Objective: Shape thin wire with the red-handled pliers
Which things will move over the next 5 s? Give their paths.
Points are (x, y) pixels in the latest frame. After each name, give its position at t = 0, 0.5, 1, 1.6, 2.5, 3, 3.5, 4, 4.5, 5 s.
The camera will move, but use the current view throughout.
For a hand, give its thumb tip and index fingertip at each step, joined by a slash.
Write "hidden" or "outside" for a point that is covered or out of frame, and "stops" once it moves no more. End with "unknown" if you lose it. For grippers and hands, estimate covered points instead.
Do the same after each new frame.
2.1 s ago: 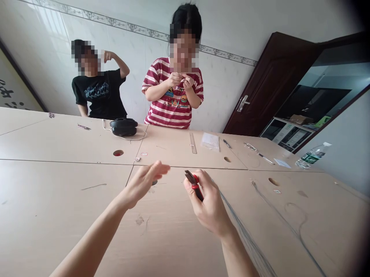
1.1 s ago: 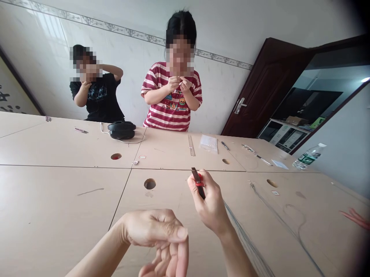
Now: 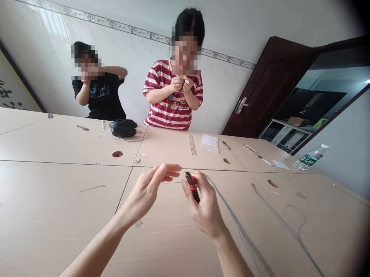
red-handled pliers: (193, 187) (190, 189) (188, 189) (189, 189) (182, 183) stops
thin wire strand: (175, 182) (179, 185) (177, 187) (178, 187) (169, 176) (170, 176) (171, 176) (173, 178) stops
left hand: (167, 165)/(180, 168) (172, 182)/(171, 191) (172, 186)/(170, 192) (173, 185)/(170, 193) (165, 174)/(161, 181) (170, 176)/(167, 184) (171, 179)/(170, 187) (172, 179)/(172, 187) (168, 185)/(175, 190) (167, 184)/(169, 193)
right hand: (187, 186)/(187, 190) (185, 187)/(185, 191) (183, 189)/(181, 191) (184, 188)/(182, 191) (186, 191)/(180, 181) (186, 193)/(178, 183) (184, 193)/(178, 188) (184, 192)/(179, 191) stops

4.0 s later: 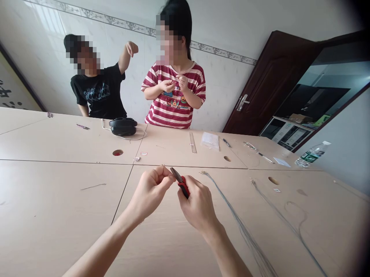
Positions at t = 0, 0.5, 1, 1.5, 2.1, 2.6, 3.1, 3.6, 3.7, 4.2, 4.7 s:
red-handled pliers: (182, 182) (182, 182) (182, 182) (183, 181) (183, 182) (182, 182) (182, 183) (182, 183) (181, 183) (182, 183) (196, 177)
left hand: (173, 177)/(172, 185) (168, 183)/(176, 188) (167, 182)/(169, 190) (167, 183)/(170, 190) (168, 178)/(172, 182) stops
right hand: (185, 190)/(179, 189) (185, 190)/(180, 190) (185, 189)/(182, 191) (185, 188)/(183, 190) (185, 189)/(181, 189) (184, 190)/(184, 193) (184, 190)/(184, 192) (185, 191)/(184, 193) (185, 191)/(184, 193) (185, 191)/(183, 192) (186, 179)/(185, 178)

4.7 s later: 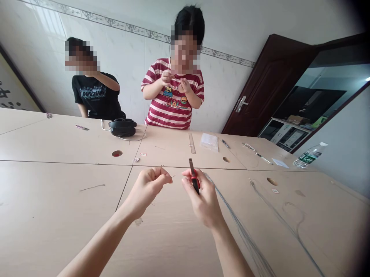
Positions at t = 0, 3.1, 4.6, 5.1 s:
red-handled pliers: (194, 178) (179, 173) (178, 177) (186, 176)
thin wire strand: (175, 175) (166, 174) (149, 176) (170, 179)
left hand: (168, 178)/(167, 185) (154, 164)/(164, 165) (78, 143)/(104, 131) (167, 171)/(175, 195)
right hand: (184, 179)/(183, 179) (171, 174)/(173, 181) (170, 176)/(171, 185) (176, 174)/(177, 182)

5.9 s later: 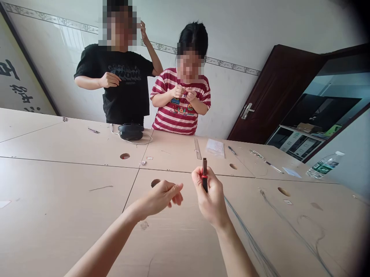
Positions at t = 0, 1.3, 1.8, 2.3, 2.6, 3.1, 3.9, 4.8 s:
red-handled pliers: (205, 176) (190, 183) (190, 183) (190, 183) (191, 183) (189, 179) (183, 182) (182, 182)
thin wire strand: (186, 183) (177, 179) (177, 183) (178, 183) (178, 183) (174, 173) (170, 171) (173, 174)
left hand: (186, 186)/(183, 208) (175, 167)/(178, 185) (171, 180)/(172, 184) (175, 180)/(171, 186) (176, 180)/(171, 185) (168, 172)/(163, 177) (166, 172)/(160, 177) (175, 177)/(169, 183)
right hand: (195, 174)/(196, 182) (182, 180)/(184, 188) (181, 181)/(182, 187) (181, 181)/(182, 188) (181, 181)/(183, 188) (183, 182)/(181, 180) (185, 189)/(180, 183) (184, 189)/(179, 187)

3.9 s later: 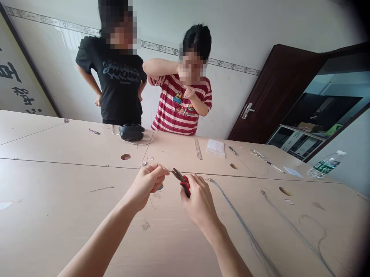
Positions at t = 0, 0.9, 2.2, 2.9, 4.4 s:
red-handled pliers: (183, 182) (182, 182) (184, 181) (184, 181) (192, 179)
thin wire strand: (171, 171) (174, 175) (177, 175) (176, 175) (180, 180)
left hand: (166, 172)/(161, 177) (175, 177)/(169, 184) (172, 179)/(177, 185) (170, 180)/(174, 186) (174, 179)/(174, 186)
right hand: (186, 189)/(181, 183) (185, 189)/(180, 188) (188, 188)/(182, 187) (186, 186)/(182, 187) (185, 180)/(184, 181)

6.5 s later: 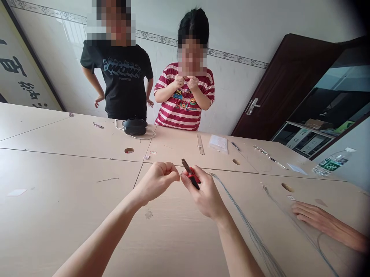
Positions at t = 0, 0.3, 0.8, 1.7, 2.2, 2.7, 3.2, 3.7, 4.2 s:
red-handled pliers: (191, 174) (192, 173) (190, 176) (200, 170) (207, 165) (198, 171) (199, 177) (201, 174) (195, 179)
thin wire strand: (180, 176) (180, 176) (179, 177) (143, 166) (114, 179) (143, 206) (182, 186) (175, 176) (161, 172)
right hand: (183, 175)/(183, 179) (183, 175)/(182, 177) (182, 177)/(182, 180) (192, 172)/(194, 176) (201, 167)/(202, 172) (192, 173)/(193, 176) (191, 177)/(193, 184) (193, 175)/(195, 181) (187, 179)/(191, 187)

